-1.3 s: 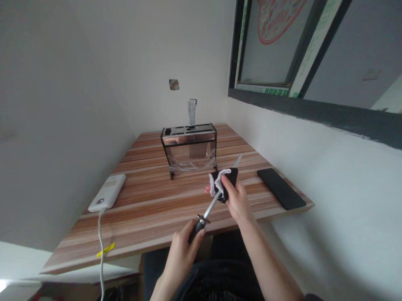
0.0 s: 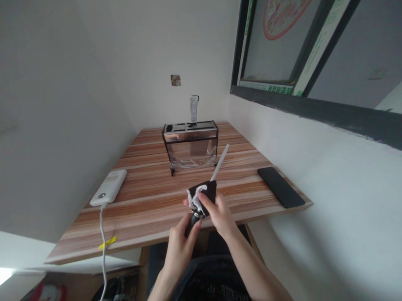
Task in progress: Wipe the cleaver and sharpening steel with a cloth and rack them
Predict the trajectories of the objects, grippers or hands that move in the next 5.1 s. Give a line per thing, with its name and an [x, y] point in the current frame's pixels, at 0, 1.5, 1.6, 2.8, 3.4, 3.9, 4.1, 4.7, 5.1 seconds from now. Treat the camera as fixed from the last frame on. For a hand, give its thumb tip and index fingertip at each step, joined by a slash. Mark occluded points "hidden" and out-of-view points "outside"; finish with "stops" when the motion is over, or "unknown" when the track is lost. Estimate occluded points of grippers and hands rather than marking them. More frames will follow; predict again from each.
sharpening steel with black handle: [205, 194] [208, 196] [209, 196] [211, 209] [205, 199] [211, 212] [212, 214] [214, 210] [205, 196]
black and white cloth: [202, 197] [203, 203] [204, 203] [222, 190] [200, 206] [229, 187] [238, 181] [229, 189] [200, 203]
left hand: [199, 222]/[200, 220] [201, 223]/[201, 229] [201, 223]/[201, 230] [203, 228]/[206, 236] [198, 224]/[197, 231] [199, 235]/[201, 242] [197, 237]/[199, 244] [204, 229]/[205, 238] [198, 221]/[199, 230]
right hand: [198, 195]/[189, 196] [199, 202]/[192, 200] [202, 199]/[194, 198] [223, 183]/[214, 185] [198, 203]/[189, 202] [228, 182]/[221, 184] [240, 175]/[232, 176] [231, 181]/[220, 181] [197, 200]/[189, 199]

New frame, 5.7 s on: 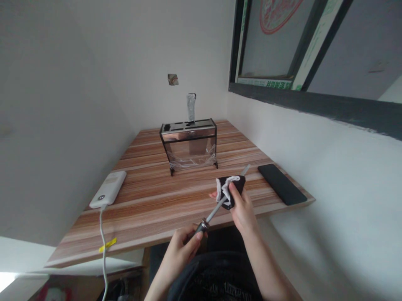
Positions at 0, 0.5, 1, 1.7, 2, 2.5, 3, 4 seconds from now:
sharpening steel with black handle: [214, 211] [217, 218] [209, 206] [214, 210] [219, 218] [218, 214] [211, 200] [217, 218]
black and white cloth: [230, 190] [249, 182] [211, 199] [229, 189] [248, 182] [236, 187] [207, 202] [247, 182]
left hand: [203, 231]/[207, 238] [200, 241]/[203, 246] [202, 225]/[205, 231] [205, 231]/[207, 236] [206, 240]/[206, 246] [209, 233]/[210, 240] [206, 220]/[207, 227] [202, 241]/[204, 245]
right hand: [230, 183]/[222, 185] [255, 175]/[247, 175] [210, 194]/[201, 195] [229, 184]/[223, 185] [253, 175]/[246, 175] [240, 180]/[231, 180] [206, 201]/[198, 198] [252, 175]/[243, 176]

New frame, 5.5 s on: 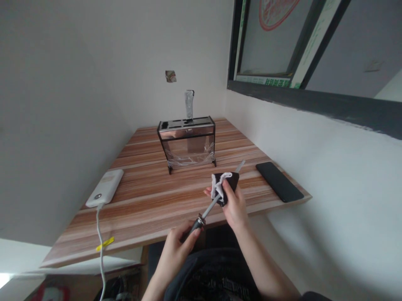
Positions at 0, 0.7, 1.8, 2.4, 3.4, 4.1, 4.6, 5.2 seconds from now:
sharpening steel with black handle: [210, 207] [211, 212] [216, 193] [208, 187] [134, 128] [162, 71] [169, 51] [173, 73]
black and white cloth: [224, 186] [247, 176] [219, 193] [234, 183] [225, 185] [209, 188] [212, 193] [210, 194]
left hand: [200, 229]/[203, 232] [191, 235]/[194, 233] [178, 197]/[174, 192] [171, 192]/[167, 186] [64, 73]/[30, 33] outside outside outside
right hand: [224, 181]/[218, 181] [251, 169]/[244, 168] [219, 190]/[210, 184] [239, 180]/[228, 174] [223, 182]/[221, 181] [217, 186]/[212, 184] [219, 191]/[213, 180] [219, 193]/[211, 185]

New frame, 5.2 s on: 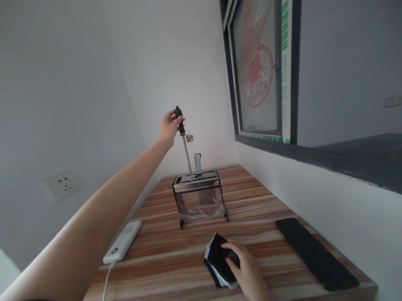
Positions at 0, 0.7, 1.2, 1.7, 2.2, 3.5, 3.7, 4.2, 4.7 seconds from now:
sharpening steel with black handle: [185, 146] [188, 145] [188, 144] [189, 147] [188, 148] [194, 171] [195, 174] [196, 180] [196, 183]
left hand: [182, 117]/[179, 110] [184, 117]/[179, 111] [186, 117]/[179, 110] [188, 121]/[180, 115] [186, 122]/[178, 116] [194, 149]/[188, 143] [195, 153]/[189, 146] [195, 159]/[189, 151] [195, 162]/[191, 154]

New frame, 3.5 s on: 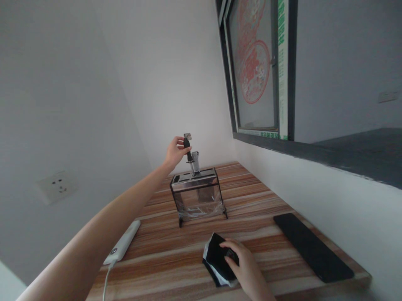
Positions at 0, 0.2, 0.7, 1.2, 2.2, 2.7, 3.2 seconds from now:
sharpening steel with black handle: [192, 170] [193, 173] [194, 179] stops
left hand: [191, 148]/[185, 142] [192, 152]/[186, 145] [193, 157]/[187, 150] [193, 161]/[188, 153] [194, 163]/[189, 156] [195, 165]/[190, 158] [194, 148]/[190, 146]

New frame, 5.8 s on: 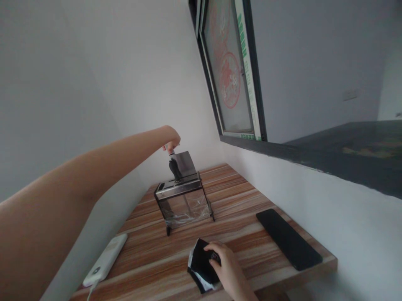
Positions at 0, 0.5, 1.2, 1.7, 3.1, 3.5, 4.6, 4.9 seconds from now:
black and white cloth: [203, 264] [204, 264] [205, 265] [206, 263] [181, 282] [209, 252] [181, 294] [183, 293]
steel cleaver: hidden hidden [150, 174] [171, 260] [180, 267] [186, 269] [190, 256] [192, 257]
right hand: [215, 263]/[204, 250] [215, 262]/[204, 251] [216, 262]/[205, 251] [211, 258]/[205, 249] outside/[171, 280] [215, 259]/[210, 240] outside/[163, 294] outside/[164, 293]

